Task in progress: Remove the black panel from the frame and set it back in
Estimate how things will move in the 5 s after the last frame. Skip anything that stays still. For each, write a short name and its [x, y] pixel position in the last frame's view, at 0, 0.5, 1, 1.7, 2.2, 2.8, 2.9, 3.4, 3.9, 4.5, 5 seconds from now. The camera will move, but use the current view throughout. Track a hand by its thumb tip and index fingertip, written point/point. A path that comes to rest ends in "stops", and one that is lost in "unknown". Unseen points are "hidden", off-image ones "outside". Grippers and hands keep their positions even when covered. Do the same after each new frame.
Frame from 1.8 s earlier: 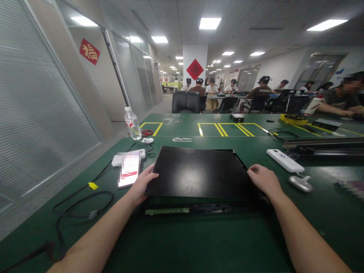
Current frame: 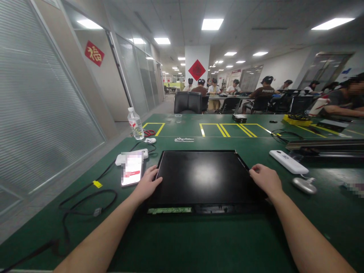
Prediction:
left hand: [162, 178]/[163, 172] [162, 179]/[162, 173] [163, 179]/[163, 173] [154, 179]/[155, 179] [154, 179]/[154, 178] [154, 181]/[151, 184] [153, 180]/[151, 185] [152, 177]/[150, 181] [158, 171]/[153, 171] [156, 169]/[155, 168] [162, 171]/[159, 165]

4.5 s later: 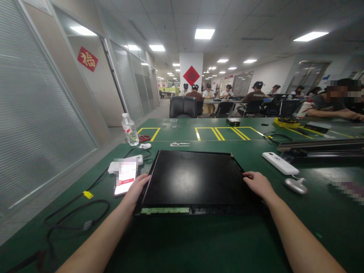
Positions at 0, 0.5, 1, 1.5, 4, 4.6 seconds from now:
black flat panel: [197, 177] [196, 176] [196, 176] [196, 176] [274, 157] [270, 160]
left hand: [151, 176]/[150, 175] [157, 177]/[155, 171] [155, 181]/[157, 171] [160, 181]/[157, 171] [166, 191]/[167, 180] [167, 194]/[168, 185]
right hand: [245, 178]/[242, 176] [245, 178]/[242, 176] [245, 178]/[242, 175] [244, 178]/[242, 175] [283, 170]/[292, 166] [281, 171]/[294, 172]

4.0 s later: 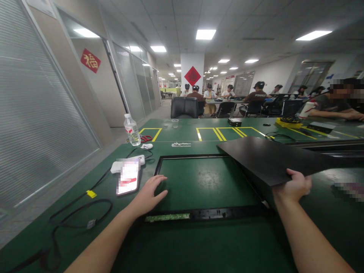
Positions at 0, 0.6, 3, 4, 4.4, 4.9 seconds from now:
black flat panel: [276, 158] [272, 160] [205, 170] [189, 171] [196, 174] [197, 176]
left hand: [168, 191]/[169, 180] [168, 194]/[170, 185] [149, 173]/[154, 165] [142, 170]/[146, 161] [152, 176]/[156, 164] [156, 178]/[158, 167]
right hand: [285, 171]/[295, 166] [284, 171]/[297, 173] [258, 165]/[257, 164] [250, 167]/[245, 164] [251, 169]/[250, 168] [253, 170]/[251, 169]

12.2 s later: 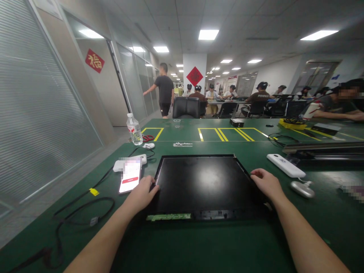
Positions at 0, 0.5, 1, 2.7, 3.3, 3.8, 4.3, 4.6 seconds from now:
black flat panel: [201, 181] [201, 181] [201, 181] [202, 181] [202, 180] [204, 177] stops
left hand: [158, 185]/[155, 184] [153, 186]/[151, 191] [152, 186]/[151, 191] unknown
right hand: [252, 176]/[250, 175] [247, 175]/[254, 176] [246, 176]/[257, 175] [244, 179]/[253, 178] [247, 179]/[254, 180] [252, 173]/[254, 174] [277, 164]/[252, 168] [277, 164]/[250, 169]

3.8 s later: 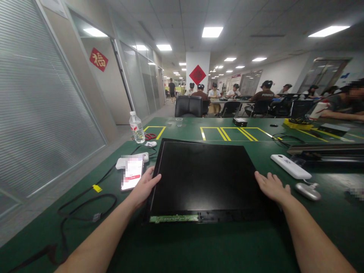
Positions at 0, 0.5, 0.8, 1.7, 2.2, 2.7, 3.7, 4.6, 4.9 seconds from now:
left hand: [164, 174]/[162, 168] [164, 173]/[161, 167] [164, 173]/[162, 167] [164, 174]/[156, 163] [163, 172]/[164, 168] [163, 174]/[164, 166] [166, 177]/[163, 166] [163, 175]/[161, 162] [162, 175]/[160, 162]
right hand: [255, 173]/[257, 174] [282, 164]/[255, 168] [281, 165]/[253, 169] [259, 168]/[249, 172] [253, 174]/[253, 175] unknown

